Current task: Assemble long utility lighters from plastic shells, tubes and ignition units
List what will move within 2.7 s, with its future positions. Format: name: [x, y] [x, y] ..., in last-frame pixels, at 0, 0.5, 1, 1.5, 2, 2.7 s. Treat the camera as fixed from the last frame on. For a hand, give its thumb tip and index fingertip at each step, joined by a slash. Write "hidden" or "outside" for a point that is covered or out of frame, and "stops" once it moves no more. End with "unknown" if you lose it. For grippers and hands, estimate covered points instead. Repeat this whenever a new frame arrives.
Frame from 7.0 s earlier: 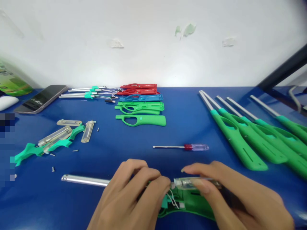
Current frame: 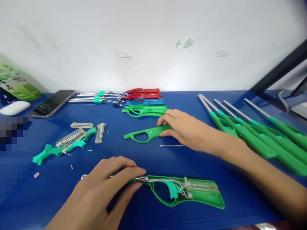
green lighter body with metal tube: [166, 185] [168, 185] [171, 186] [173, 186] stops
green plastic cover shell: [153, 133] [152, 133] [150, 131] [148, 127] [149, 129] [151, 127]
left hand: [137, 182]/[142, 170] [129, 183]/[148, 182] [133, 185]/[151, 184] [134, 186]/[156, 182] [134, 184]/[156, 181] [136, 184]/[159, 178]
right hand: [162, 132]/[160, 127] [161, 133]/[159, 127] [159, 133]/[158, 126] [153, 130]/[154, 125] [155, 131]/[158, 125] [162, 128]/[159, 126]

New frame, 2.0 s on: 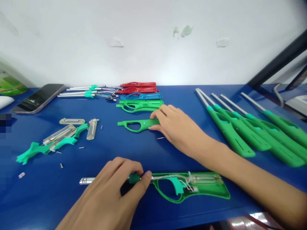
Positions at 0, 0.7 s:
right hand: [151, 126]/[154, 120] [158, 123]/[155, 121]

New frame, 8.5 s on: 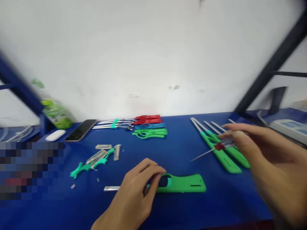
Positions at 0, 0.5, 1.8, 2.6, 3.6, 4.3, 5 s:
green lighter body with metal tube: [163, 183] [175, 177] [175, 177] [175, 177] [175, 177] [176, 177] [173, 178]
green plastic cover shell: [177, 183] [184, 181] [184, 181] [184, 181] [184, 181] [195, 184] [196, 183]
small screwdriver with red and purple handle: [220, 146] [216, 163] [205, 163] [203, 163] [202, 163] [252, 165] [231, 163]
tiny metal screw: hidden hidden [175, 183] [177, 185] [177, 186] [218, 185] hidden
left hand: [158, 173]/[168, 175] [169, 182]/[182, 172] [173, 183]/[178, 184] [174, 183]/[177, 188] [175, 186]/[180, 183] [207, 184]/[218, 168] [198, 177]/[209, 161]
right hand: [233, 138]/[231, 128] [225, 154]/[221, 150] [211, 153]/[206, 150] [209, 150]/[198, 141] [212, 151]/[204, 143] [261, 151]/[249, 149] [238, 157]/[227, 156]

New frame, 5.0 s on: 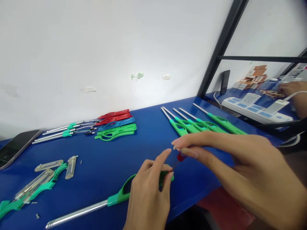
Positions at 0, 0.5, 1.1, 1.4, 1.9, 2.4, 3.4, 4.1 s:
green lighter body with metal tube: [130, 187] [130, 190] [122, 194] [97, 209] [96, 210] [95, 210] stops
green plastic cover shell: [161, 178] [167, 176] [152, 177] [131, 191] [130, 191] stops
small screwdriver with red and purple handle: [181, 156] [174, 156] [170, 152] [129, 179] [121, 184] [132, 178] [129, 180] [128, 177]
left hand: [164, 171]/[171, 152] [163, 168]/[173, 152] [159, 181]/[163, 170] [139, 194]/[144, 183] [136, 195]/[142, 182] stops
right hand: [186, 147]/[177, 148] [179, 148]/[170, 151] [160, 155]/[157, 152] [132, 178]/[115, 176] [121, 184]/[104, 173] [150, 172]/[113, 164] [136, 180]/[117, 171] [133, 176]/[119, 177]

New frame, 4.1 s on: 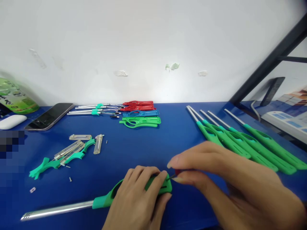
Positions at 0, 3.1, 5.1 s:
green lighter body with metal tube: [118, 188] [122, 189] [195, 132]
green plastic cover shell: [151, 183] [156, 183] [198, 134]
left hand: [161, 187]/[168, 176] [160, 186]/[168, 173] [171, 156]/[180, 154]

